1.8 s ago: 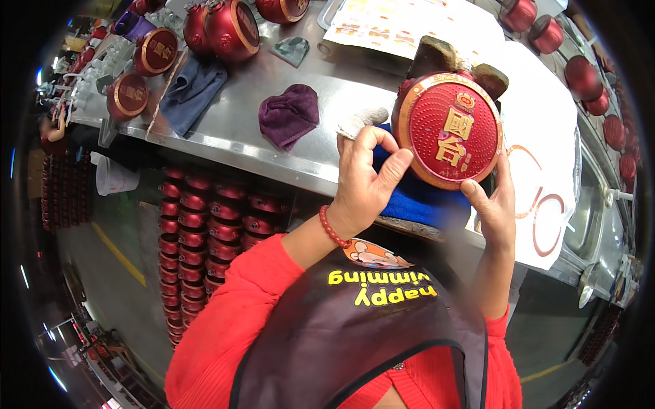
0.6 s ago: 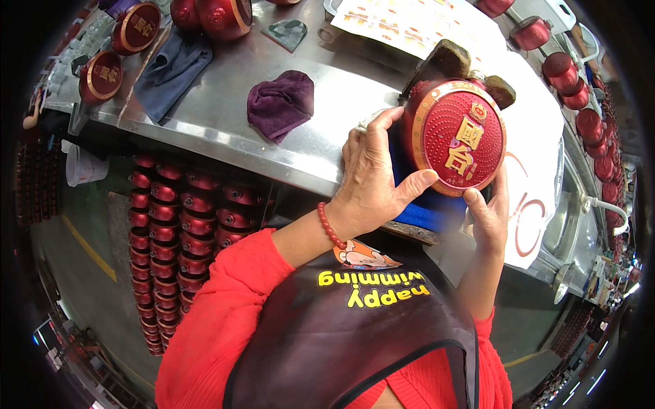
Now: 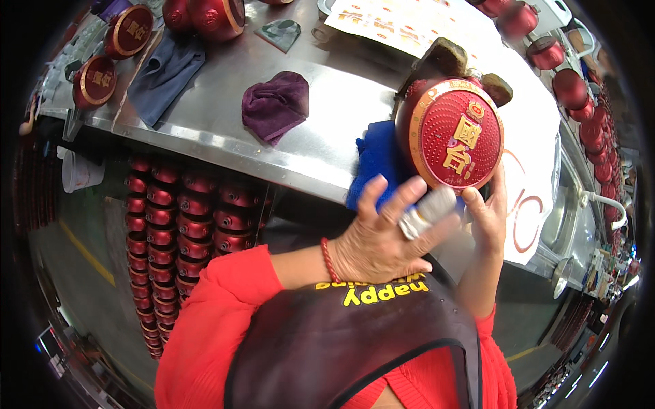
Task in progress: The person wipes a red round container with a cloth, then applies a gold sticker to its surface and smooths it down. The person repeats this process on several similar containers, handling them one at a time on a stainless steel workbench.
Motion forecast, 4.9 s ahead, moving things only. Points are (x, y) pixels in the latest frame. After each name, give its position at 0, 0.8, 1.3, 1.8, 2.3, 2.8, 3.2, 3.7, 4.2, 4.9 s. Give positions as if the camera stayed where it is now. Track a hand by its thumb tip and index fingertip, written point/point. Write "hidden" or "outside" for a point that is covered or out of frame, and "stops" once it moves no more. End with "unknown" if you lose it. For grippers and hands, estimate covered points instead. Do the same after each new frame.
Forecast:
green scraper card: hidden hidden (510, 189) (493, 160) (492, 190) (493, 181) (477, 183) (465, 176) (466, 188) (456, 196)
left hand: (432, 256)/(448, 201) (464, 158)/(461, 79) (452, 237)/(472, 194) (429, 179)/(405, 86) (422, 185)/(394, 106) (429, 163)/(384, 87) (425, 237)/(442, 188) (397, 230)/(424, 187) (406, 225)/(436, 192) unknown
right hand: (464, 189)/(484, 141) (444, 191)/(473, 140) (504, 181)/(521, 163) (496, 150)/(499, 134) (507, 186)/(504, 170) (497, 176)/(505, 165) (480, 179)/(484, 164) (471, 176)/(478, 159) (471, 183)/(473, 173) (462, 191)/(466, 179)

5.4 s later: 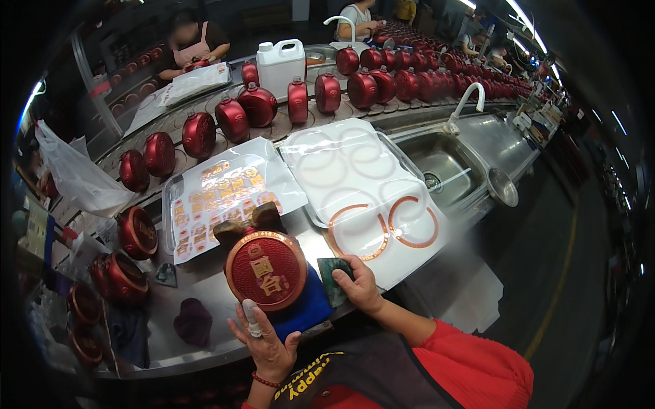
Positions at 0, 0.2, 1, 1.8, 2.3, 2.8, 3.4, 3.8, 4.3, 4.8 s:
purple cloth: (192, 322) (192, 322) (192, 322) (192, 322) (192, 322) (196, 313) (233, 263) (273, 264) (248, 265) (239, 258)
green scraper card: (335, 278) (335, 279) (327, 252) (314, 288) (226, 240) (333, 247) (316, 269) stops
left hand: (300, 333)/(255, 306) (299, 333)/(253, 305) (276, 303)/(222, 276) (248, 305)/(222, 275) (240, 313)/(221, 283) (202, 314)/(192, 304) (243, 280)/(239, 260) (275, 275)/(275, 256) (249, 282)/(247, 262) (239, 271)/(236, 250)
right hand: (332, 272)/(332, 261) (333, 271)/(333, 262) (320, 254)/(325, 237) (314, 288)/(301, 280) (230, 241)/(217, 223) (328, 241)/(328, 219) (310, 266)/(307, 246) stops

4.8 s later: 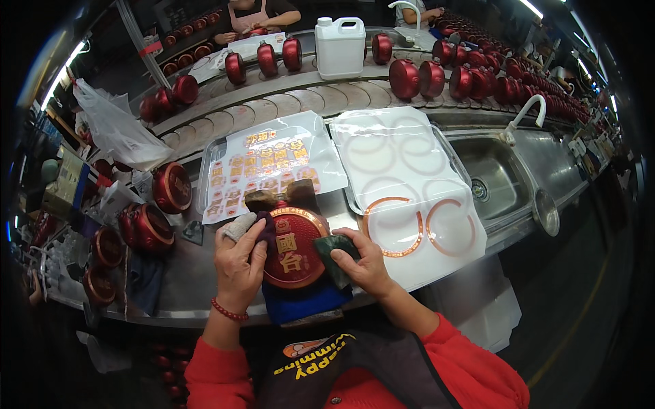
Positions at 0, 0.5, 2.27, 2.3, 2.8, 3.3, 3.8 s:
purple cloth: (264, 230) (286, 212) (305, 259) (305, 259) (302, 268) (291, 229) (256, 248)
green scraper card: (337, 257) (353, 252) (350, 252) (351, 252) (353, 258) (351, 259) (353, 253)
left hand: (262, 243)/(263, 221) (277, 222)/(283, 206) (305, 263)/(300, 254) (305, 263)/(301, 253) (299, 281)/(302, 261) (293, 238)/(293, 221) (253, 241)/(256, 226)
right hand: (332, 253)/(334, 233) (352, 246)/(350, 227) (347, 250)/(349, 232) (348, 251)/(349, 232) (349, 255)/(350, 235) (346, 257)/(347, 241) (348, 252)/(349, 236)

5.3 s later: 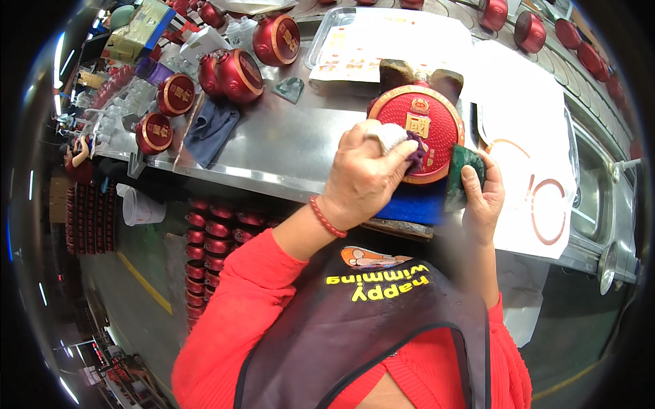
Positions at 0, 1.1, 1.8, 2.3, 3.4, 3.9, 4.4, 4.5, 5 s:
red round container with gold rim: (416, 133) (416, 133) (416, 133) (416, 133) (409, 136) (420, 151) (169, 139) (159, 141) (165, 140)
purple cloth: (412, 151) (402, 148) (405, 100) (398, 180) (311, 119) stops
green scraper card: (466, 173) (466, 177) (469, 173) (468, 180) (466, 167) (498, 177) (528, 171) (526, 161) hidden
left hand: (402, 164)/(412, 143) (400, 154)/(406, 140) (394, 97)/(403, 86) (385, 193)/(401, 173) (363, 101)/(384, 109) (414, 157)/(395, 108) (170, 143)/(144, 145) (164, 142)/(140, 147) (163, 143)/(149, 136)
right hand: (466, 170)/(469, 151) (463, 175)/(469, 156) (465, 176)/(470, 158) (466, 178)/(472, 159) (463, 158)/(469, 142) (505, 174)/(509, 158) (543, 163)/(546, 150) (538, 152)/(539, 141) (498, 32)/(487, 16)

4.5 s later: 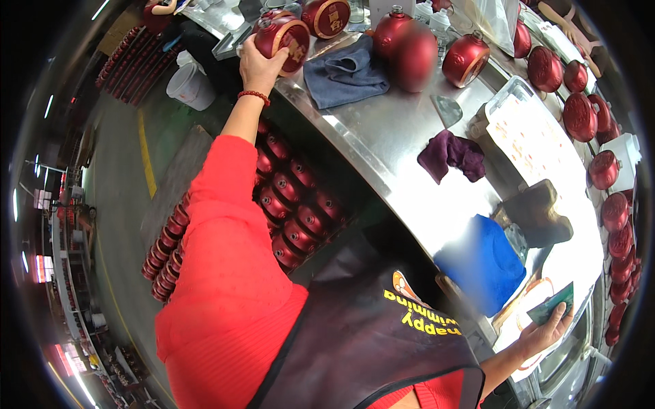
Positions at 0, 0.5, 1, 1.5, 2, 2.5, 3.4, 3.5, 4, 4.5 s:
red round container: hidden hidden (576, 117) (606, 155) (545, 284) (530, 234) (517, 243) stops
gold character sticker: hidden hidden hidden hidden hidden hidden hidden (570, 197) (569, 267) (553, 282)
left hand: (288, 49)/(257, 34) (278, 49)/(268, 32) (255, 46)/(231, 31) (447, 129)/(441, 78) (502, 324)/(561, 246) (529, 240)/(533, 192) (511, 245)/(507, 192) (512, 246)/(507, 192) (514, 235)/(509, 200) (520, 224)/(509, 186)
right hand: (563, 308)/(567, 300) (604, 212)/(608, 195) (583, 100)/(589, 100) (614, 146)/(620, 152) (584, 248)/(580, 249) (540, 246)/(562, 228) (573, 200)/(581, 207) (569, 198)/(571, 208) (575, 265)/(578, 267) (577, 282)/(587, 284)

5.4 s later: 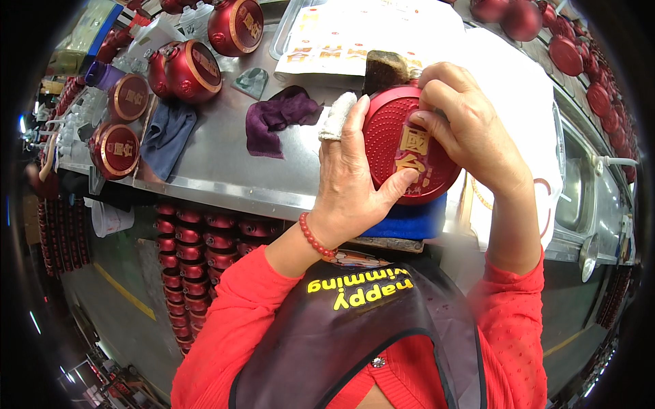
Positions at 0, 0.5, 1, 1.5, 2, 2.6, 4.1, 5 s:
green scraper card: hidden hidden hidden hidden hidden hidden (466, 177) (425, 116)
left hand: (411, 174)/(360, 97) (409, 173)/(362, 98) (408, 174)/(362, 98) (401, 133)/(370, 89) (412, 112)/(383, 85) (410, 111)/(382, 86) (430, 124)/(398, 73) (391, 206)/(342, 124)
right hand: (419, 112)/(428, 104) (418, 113)/(427, 103) (416, 112)/(427, 103) (454, 103)/(455, 87) (441, 118)/(446, 104) (441, 120)/(446, 105) (458, 183)/(465, 175) (429, 123)/(430, 119)

